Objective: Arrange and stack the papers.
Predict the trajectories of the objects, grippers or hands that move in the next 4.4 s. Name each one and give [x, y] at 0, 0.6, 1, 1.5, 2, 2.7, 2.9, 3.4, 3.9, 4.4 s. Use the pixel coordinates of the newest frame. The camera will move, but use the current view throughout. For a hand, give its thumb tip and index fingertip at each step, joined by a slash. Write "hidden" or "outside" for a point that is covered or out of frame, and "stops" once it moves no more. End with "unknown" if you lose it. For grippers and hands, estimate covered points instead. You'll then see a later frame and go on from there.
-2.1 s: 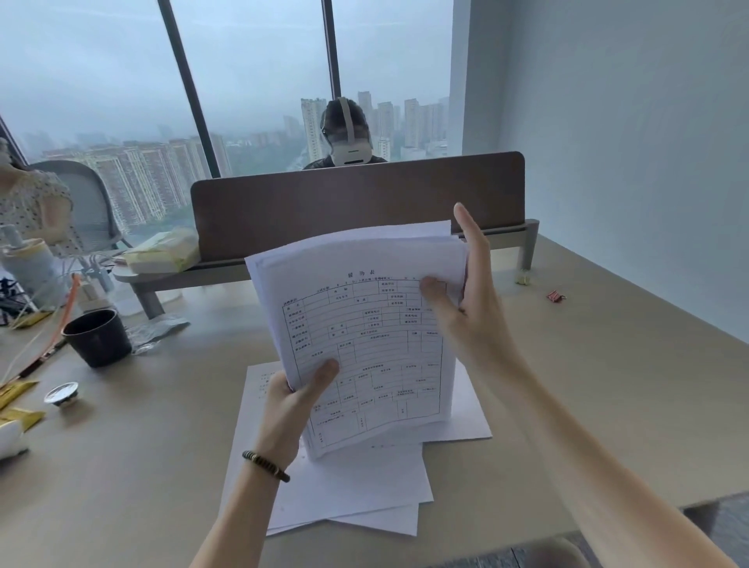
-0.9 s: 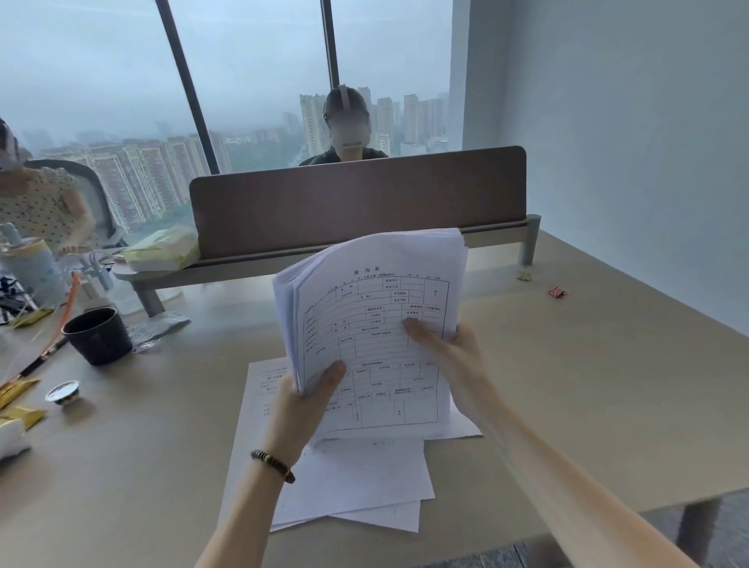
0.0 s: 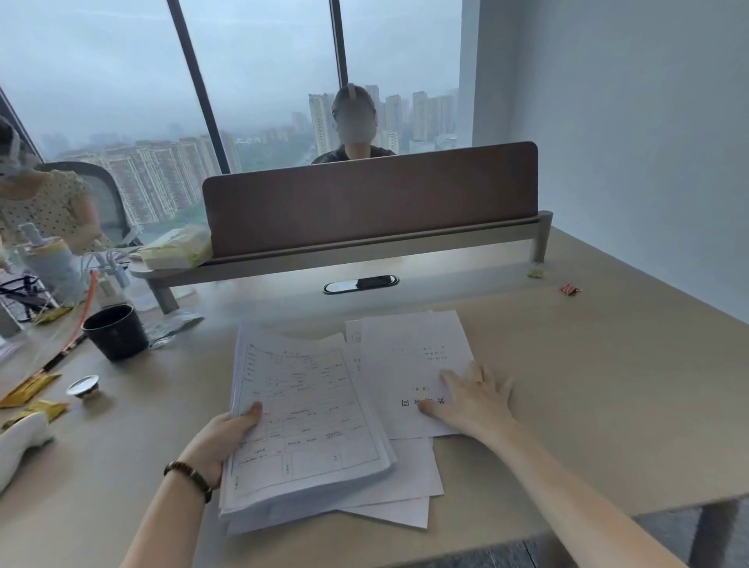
stack of printed papers: [302, 416] [326, 394] [350, 398] [314, 407] [329, 416] [332, 417] [333, 418] [335, 417] [326, 412] [322, 410]
loose white contract sheets: [410, 386] [410, 397] [425, 398] [412, 402] [412, 405] [407, 405] [408, 406] [407, 408] [413, 405] [422, 392]
left hand: [265, 405]/[272, 419] [290, 393]/[300, 403] [311, 391]/[320, 398] [275, 400]/[286, 407] [290, 403]/[299, 411] [292, 405]/[296, 416] [293, 404]/[296, 416] [293, 404]/[296, 416] [285, 403]/[293, 413] [286, 403]/[294, 413]
right hand: [417, 402]/[441, 385] [414, 397]/[431, 368] [442, 392]/[446, 369] [455, 390]/[448, 393] [438, 387]/[433, 394] [422, 390]/[420, 385] [424, 388]/[423, 376] [419, 389]/[422, 379] [418, 402]/[443, 381] [446, 364]/[445, 356]

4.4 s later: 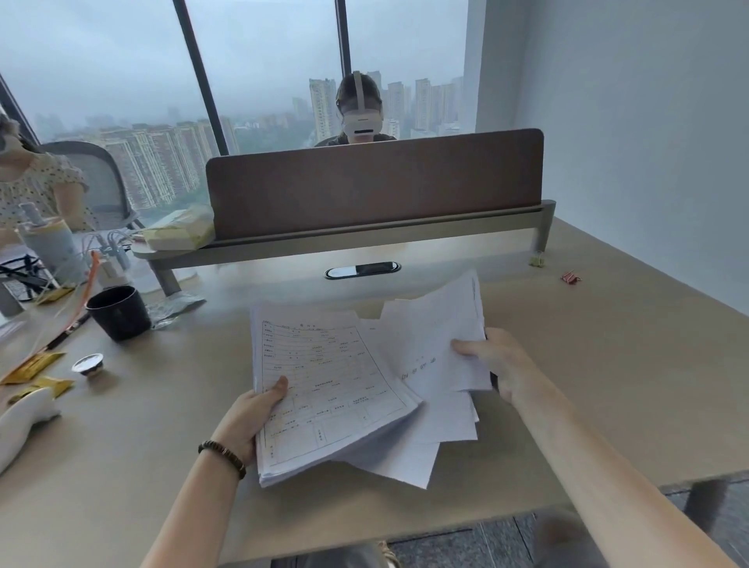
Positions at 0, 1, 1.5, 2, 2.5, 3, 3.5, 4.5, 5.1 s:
stack of printed papers: [325, 390] [295, 401] [376, 391] [392, 364] [367, 268] [382, 286] [353, 263] [376, 308] [375, 305]
loose white contract sheets: [427, 369] [411, 348] [398, 374] hidden hidden hidden hidden hidden hidden
left hand: [290, 382]/[298, 392] [290, 378]/[302, 390] [335, 368]/[339, 364] [346, 378]/[352, 372] [328, 333]/[336, 324] [336, 343]/[341, 342] [335, 337]/[337, 329] [341, 332]/[341, 318] [337, 308]/[345, 308]
right hand: [448, 347]/[447, 339] [459, 317]/[452, 312] [439, 356]/[432, 355] [437, 349]/[434, 337] [444, 292]/[441, 276] [434, 313]/[437, 294] [421, 300]/[428, 276] [440, 268]/[445, 255] [417, 273]/[422, 266]

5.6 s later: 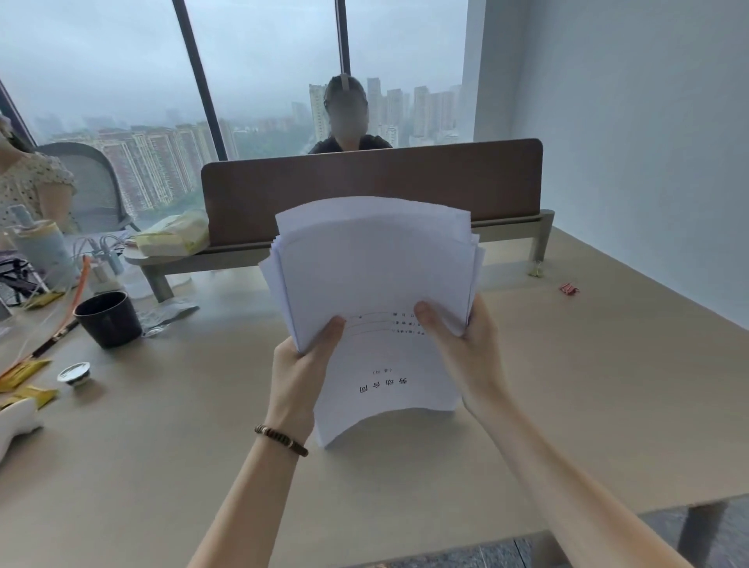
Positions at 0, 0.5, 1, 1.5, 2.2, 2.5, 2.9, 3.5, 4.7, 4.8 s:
stack of printed papers: [377, 310] [376, 312] [378, 324] [375, 326] [375, 325] [378, 325] [378, 316] [375, 316] [348, 317] [351, 314]
left hand: [345, 320]/[350, 328] [344, 339]/[350, 331] [343, 330]/[346, 321] [341, 330]/[348, 318] [350, 336]/[351, 320] [348, 332]/[349, 318] [344, 318]/[352, 313] [350, 338]/[352, 329] [334, 330]/[338, 327] [343, 328]/[347, 328]
right hand: [418, 307]/[431, 300] [427, 305]/[440, 303] [433, 241]/[434, 202] [441, 246]/[438, 229] [449, 237]/[445, 229] [432, 272]/[442, 251] [406, 335]/[410, 323] [426, 325]/[420, 320] [420, 338]/[413, 336] [410, 346]/[410, 337]

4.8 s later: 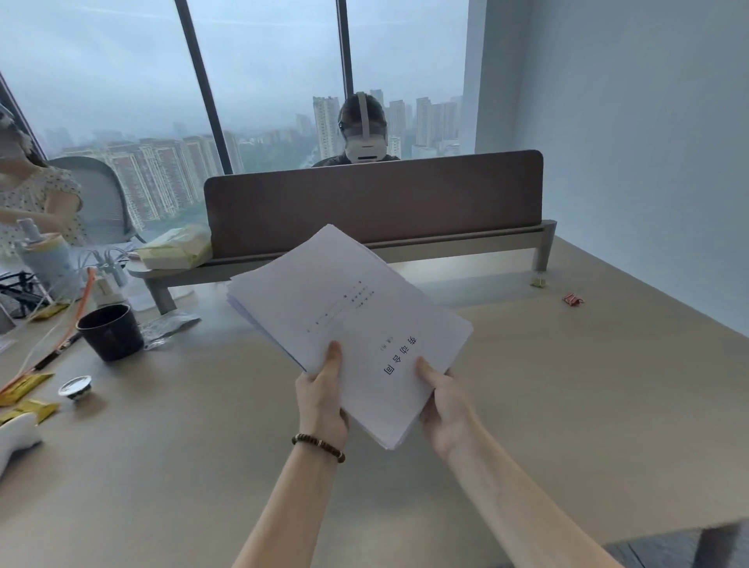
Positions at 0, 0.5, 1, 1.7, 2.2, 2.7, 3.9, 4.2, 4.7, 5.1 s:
stack of printed papers: [351, 328] [388, 340] [379, 365] [381, 370] [381, 368] [376, 347] [419, 328] [420, 348] [400, 345] [391, 339]
left hand: [343, 343]/[348, 342] [273, 320]/[295, 332] [310, 363]/[313, 358] [321, 378]/[319, 361] [325, 381]/[322, 366] [325, 375]/[327, 378] [387, 373]/[389, 370] [318, 331]/[344, 342] [369, 347]/[365, 345] [370, 371]/[366, 364]
right hand: [411, 360]/[411, 351] [463, 337]/[457, 330] [463, 360]/[454, 354] [461, 367]/[456, 357] [462, 343]/[458, 339] [449, 370]/[448, 353] [450, 334]/[452, 333] [457, 332]/[456, 329] [434, 333]/[431, 333] [417, 351]/[424, 343]

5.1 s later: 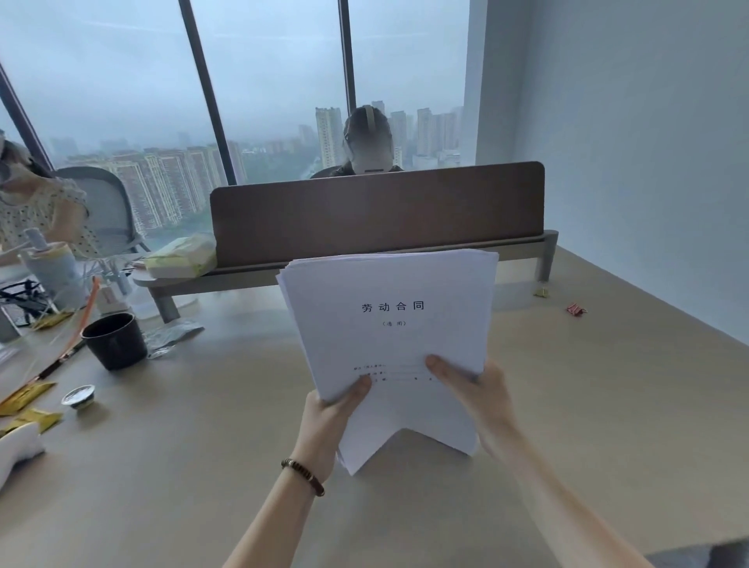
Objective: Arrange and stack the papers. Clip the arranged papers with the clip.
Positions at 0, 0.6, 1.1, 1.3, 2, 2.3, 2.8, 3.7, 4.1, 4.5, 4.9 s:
stack of printed papers: [396, 349] [396, 348] [401, 345] [397, 347] [411, 355] [412, 350] [425, 380] [507, 380] [505, 377] [517, 374] [534, 373]
left hand: [374, 381]/[370, 374] [372, 391]/[375, 381] [374, 390]/[377, 385] [372, 380]/[373, 382] [377, 349]/[380, 347] [383, 352]/[383, 358] [391, 358]/[393, 364] [474, 351]/[482, 357] [472, 314]/[477, 322] [483, 316]/[485, 323] [502, 310]/[504, 317]
right hand: [422, 361]/[428, 353] [432, 367]/[435, 368] [449, 343]/[445, 350] [456, 326]/[451, 323] [459, 329]/[457, 321] [460, 332]/[455, 325] [474, 338]/[468, 332] [554, 324]/[546, 344] [556, 334]/[539, 334] [556, 326]/[551, 334] [576, 308]/[558, 308]

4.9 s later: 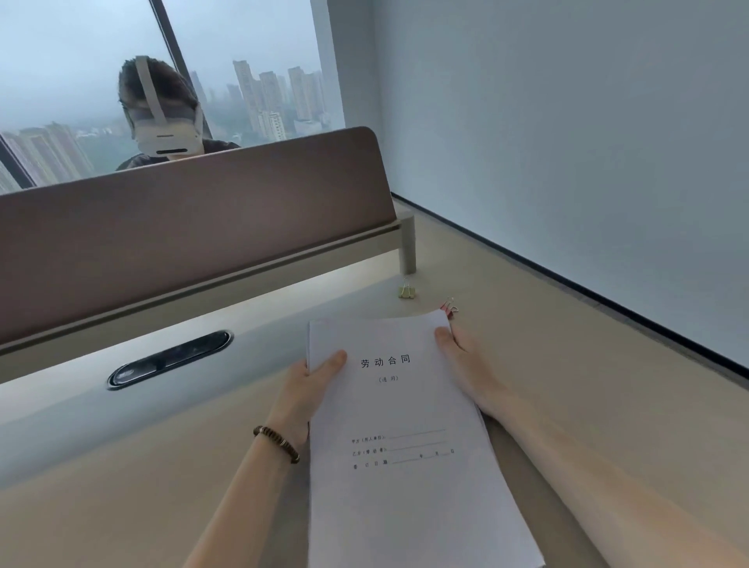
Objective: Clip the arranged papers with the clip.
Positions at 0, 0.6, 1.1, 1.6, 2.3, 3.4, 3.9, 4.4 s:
stack of printed papers: [400, 436] [403, 427] [400, 417] [399, 415] stops
pink binder clip: [447, 310] [446, 311] [445, 310] [423, 292] [351, 320] [344, 318] [347, 325] [343, 328]
right hand: [440, 327]/[420, 327] [453, 297]/[463, 300] [451, 293]/[449, 303] [430, 283]/[423, 289] [355, 315]/[358, 320] [344, 311]/[349, 318] [341, 313]/[342, 316] [368, 289]/[367, 297]

